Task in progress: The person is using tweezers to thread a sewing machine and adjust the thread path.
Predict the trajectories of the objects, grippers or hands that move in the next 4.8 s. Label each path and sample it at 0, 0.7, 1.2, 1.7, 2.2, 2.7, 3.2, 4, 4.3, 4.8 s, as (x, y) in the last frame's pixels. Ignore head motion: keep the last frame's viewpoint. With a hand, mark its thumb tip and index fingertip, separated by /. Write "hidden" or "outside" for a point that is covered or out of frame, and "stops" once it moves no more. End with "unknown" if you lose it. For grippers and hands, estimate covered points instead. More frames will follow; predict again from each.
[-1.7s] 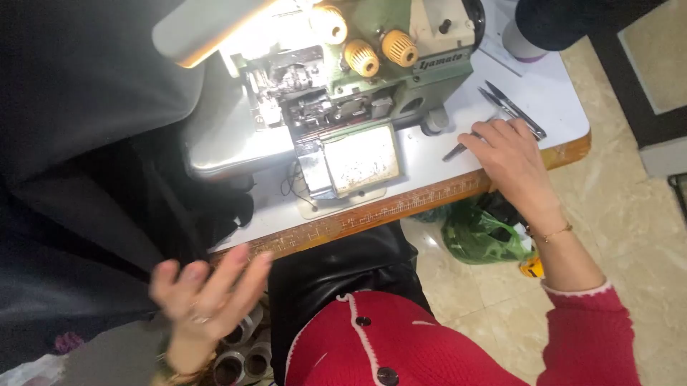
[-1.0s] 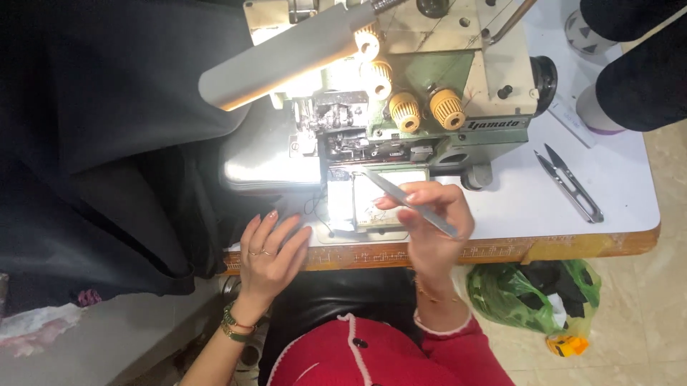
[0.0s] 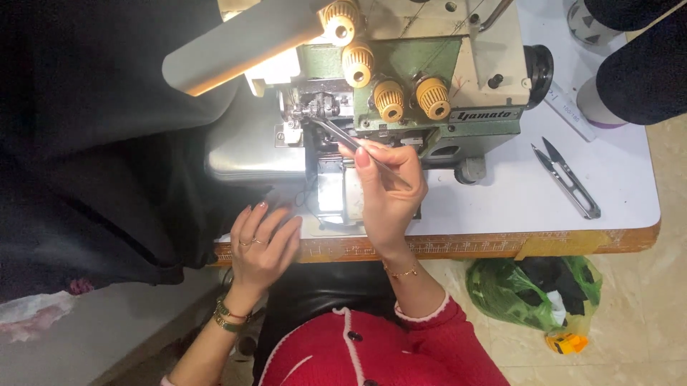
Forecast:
metal tweezers: (360, 151) (370, 160) (353, 160) (359, 157) (386, 154) (388, 153) (398, 159) (395, 164) (417, 203) (371, 229)
thin black thread: hidden hidden hidden hidden hidden hidden hidden (326, 148) (328, 173) (332, 203)
left hand: (297, 227)/(299, 221) (297, 230)/(297, 222) (297, 231)/(298, 223) (293, 235)/(292, 227) (292, 236)/(287, 229) (282, 235)/(283, 228) (261, 167)/(253, 169) (305, 157)/(293, 158) (303, 176)/(297, 182) (328, 209)/(318, 213)
right hand: (362, 153)/(366, 157) (372, 158)/(375, 167) (347, 162)/(355, 166) (358, 156)/(366, 166) (391, 153)/(399, 165) (398, 154)/(408, 164) (407, 157)/(418, 165) (405, 168)/(417, 175) (441, 206)/(441, 209) (333, 207)/(336, 188)

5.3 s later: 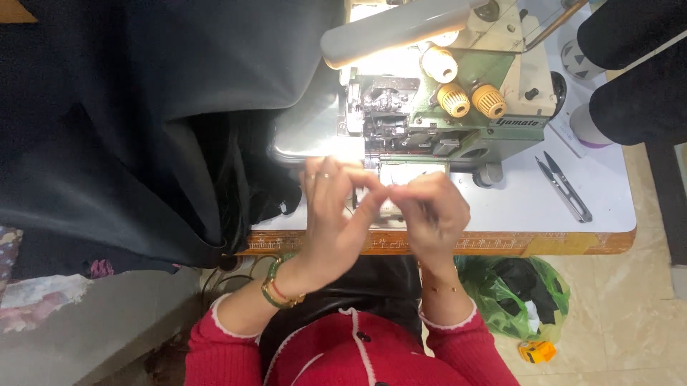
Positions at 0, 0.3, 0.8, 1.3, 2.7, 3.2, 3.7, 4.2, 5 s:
metal tweezers: (432, 212) (430, 193) (434, 197) (425, 196) (439, 194) stops
thin black thread: (389, 188) (389, 165) (391, 176) (380, 167) (376, 152) stops
left hand: (387, 191)/(376, 199) (356, 167)/(345, 155) (388, 178)/(383, 177) (375, 167)/(363, 178) (367, 143)/(346, 180) stops
right hand: (390, 186)/(392, 196) (394, 165)/(394, 171) (398, 175)/(395, 179) (387, 173)/(388, 173) (421, 186)/(434, 190) stops

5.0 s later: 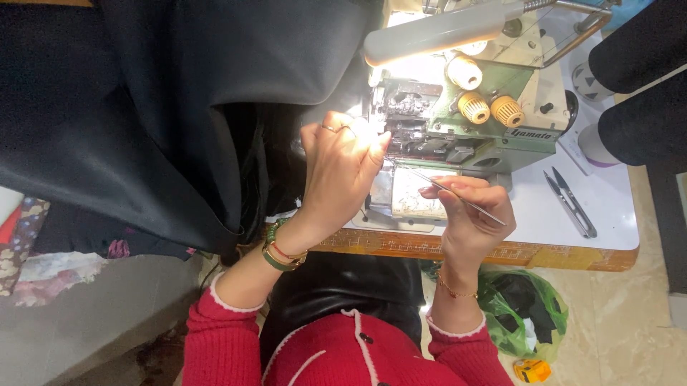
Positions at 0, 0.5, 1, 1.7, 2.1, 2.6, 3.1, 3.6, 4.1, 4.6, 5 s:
metal tweezers: (456, 196) (456, 196) (458, 188) (456, 147) (455, 144) (455, 141) (462, 141) stops
left hand: (390, 140)/(367, 174) (388, 139)/(366, 173) (374, 136)/(357, 151) (362, 122)/(357, 116) (378, 105)/(366, 109) (354, 104)/(366, 104) (320, 108)/(337, 115) (312, 121)/(314, 129) (308, 114)/(319, 129) (326, 116)/(330, 129) (329, 113)/(331, 128)
right hand: (442, 187)/(452, 195) (442, 188)/(452, 194) (449, 180)/(460, 188) (439, 136)/(454, 150) (438, 133)/(452, 147) (448, 133)/(466, 143) (452, 133)/(474, 142) (455, 134)/(479, 145) (447, 139)/(471, 144) (454, 132)/(475, 139) (455, 135)/(478, 142)

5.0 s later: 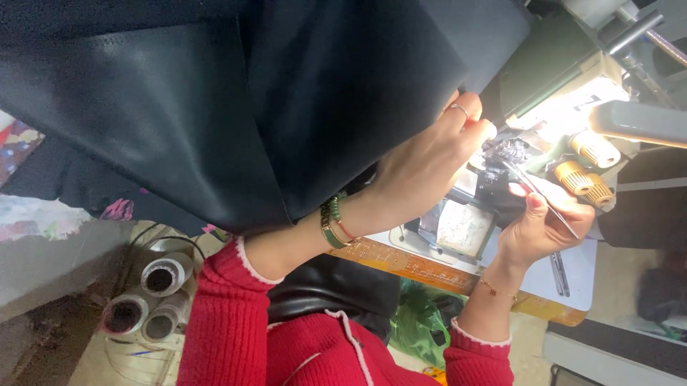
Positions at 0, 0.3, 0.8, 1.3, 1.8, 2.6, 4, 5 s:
metal tweezers: (542, 198) (546, 218) (531, 197) (525, 188) (560, 208) (551, 175) (555, 256) (562, 270)
left hand: (448, 133)/(456, 153) (445, 130)/(456, 153) (442, 181)/(454, 154) (431, 177)/(443, 150) (431, 181)/(442, 152) (433, 182)/(441, 154) (479, 196)/(488, 189) (481, 179)/(480, 174)
right hand: (541, 192)/(556, 204) (550, 219)/(562, 226) (518, 182)/(532, 198) (514, 165)/(525, 182) (531, 200)/(544, 193) (535, 176)/(541, 173) (549, 259)/(555, 259) (569, 280)/(561, 281)

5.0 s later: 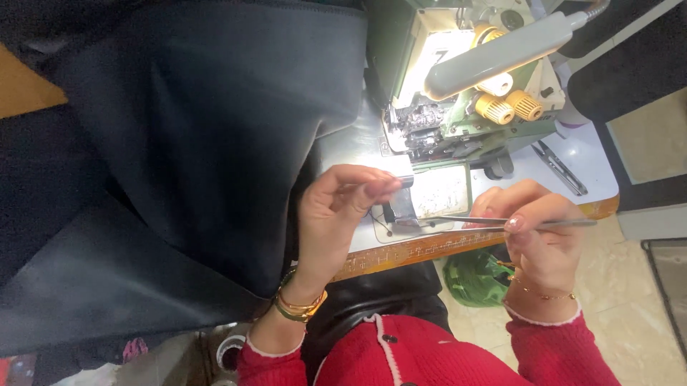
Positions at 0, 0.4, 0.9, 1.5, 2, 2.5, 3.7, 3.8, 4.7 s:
metal tweezers: (509, 222) (493, 216) (432, 213) (440, 226) (464, 238) (450, 185) (447, 178) (447, 178) (433, 180)
thin black thread: (401, 204) (390, 192) (375, 179) (379, 185) (392, 188) hidden hidden hidden hidden
left hand: (383, 189)/(381, 183) (373, 176)/(394, 183) (367, 174)/(396, 182) (369, 177)/(397, 186) (338, 174)/(366, 170) (350, 223)/(353, 216) (342, 218)/(345, 210) stops
right hand: (517, 230)/(513, 232) (461, 221)/(471, 203) (422, 216)/(438, 221) (424, 220)/(435, 225) (444, 228)/(455, 237) (445, 177)/(455, 182) (436, 170)/(446, 172) (434, 170)/(444, 172) (418, 166)/(422, 172)

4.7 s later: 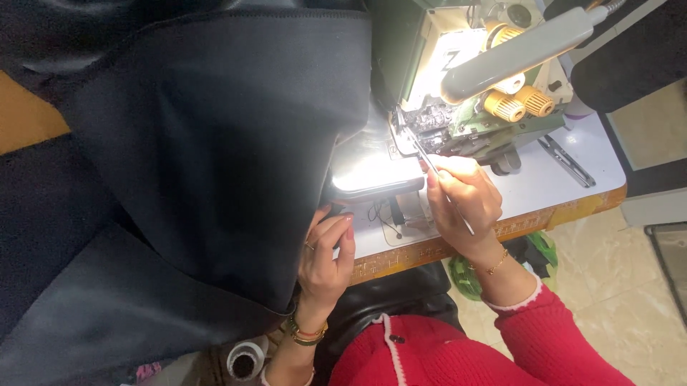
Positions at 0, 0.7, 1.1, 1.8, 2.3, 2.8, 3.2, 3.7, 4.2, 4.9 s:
metal tweezers: (443, 186) (498, 174) (476, 161) (464, 149) (469, 147) (536, 189) (551, 203) (577, 206) (486, 221) (515, 190)
hinged sewing machine cover: (425, 207) (425, 207) (425, 207) (425, 207) (425, 207) (425, 207) (425, 207) (425, 207) (455, 198) (485, 165)
left hand: (350, 228)/(354, 219) (352, 227)/(349, 223) (351, 229)/(355, 221) (352, 229)/(356, 221) (352, 228)/(356, 220) (378, 228)/(365, 221) (437, 159)/(429, 167) (420, 154)/(421, 152) (405, 239)/(404, 231) (424, 206)/(411, 179)
right hand: (427, 172)/(432, 178) (484, 187)/(490, 163) (465, 149)/(485, 148) (450, 145)/(470, 149) (451, 142)/(475, 148) (533, 184)/(566, 189) (552, 193)/(587, 199) (587, 201)/(548, 193) (440, 223)/(447, 213) (463, 170)/(474, 161)

